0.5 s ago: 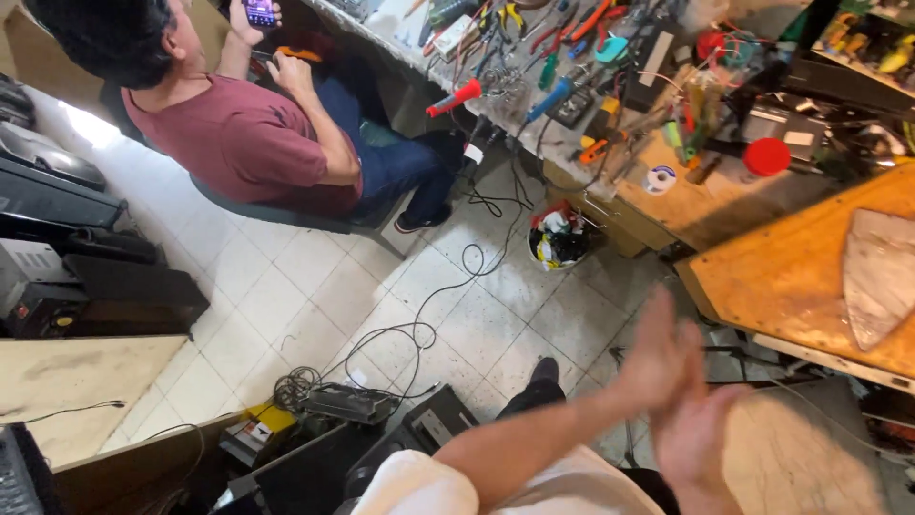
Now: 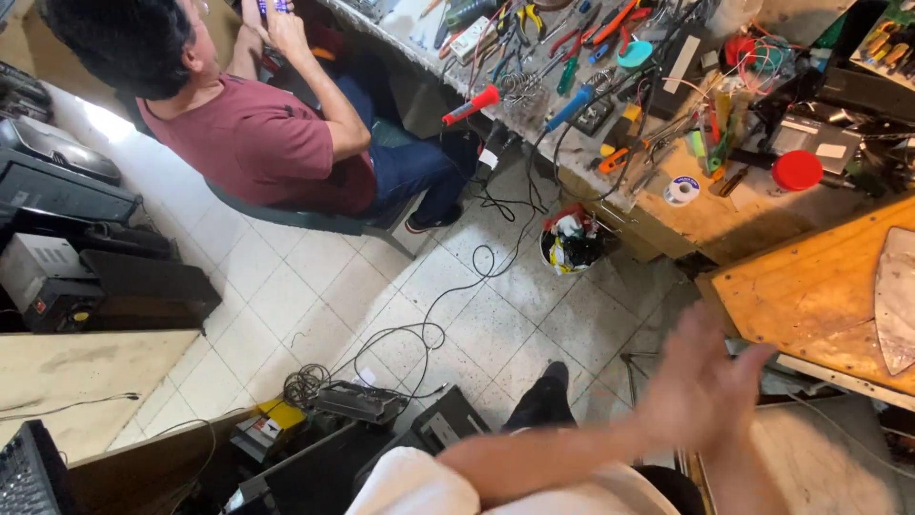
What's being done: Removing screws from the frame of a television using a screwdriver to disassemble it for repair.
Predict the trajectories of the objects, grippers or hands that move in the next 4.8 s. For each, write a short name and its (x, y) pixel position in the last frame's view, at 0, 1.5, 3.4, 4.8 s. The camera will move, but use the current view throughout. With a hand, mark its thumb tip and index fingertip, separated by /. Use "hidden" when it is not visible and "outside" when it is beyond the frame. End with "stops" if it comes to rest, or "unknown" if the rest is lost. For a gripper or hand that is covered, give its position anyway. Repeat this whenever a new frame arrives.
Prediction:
left hand: (720, 337)/(695, 291) (720, 400)/(711, 349) (595, 360)/(592, 359) (518, 369)/(512, 387)
right hand: (773, 348)/(702, 312) (793, 353)/(727, 352) (739, 487)/(723, 494) (723, 479)/(715, 496)

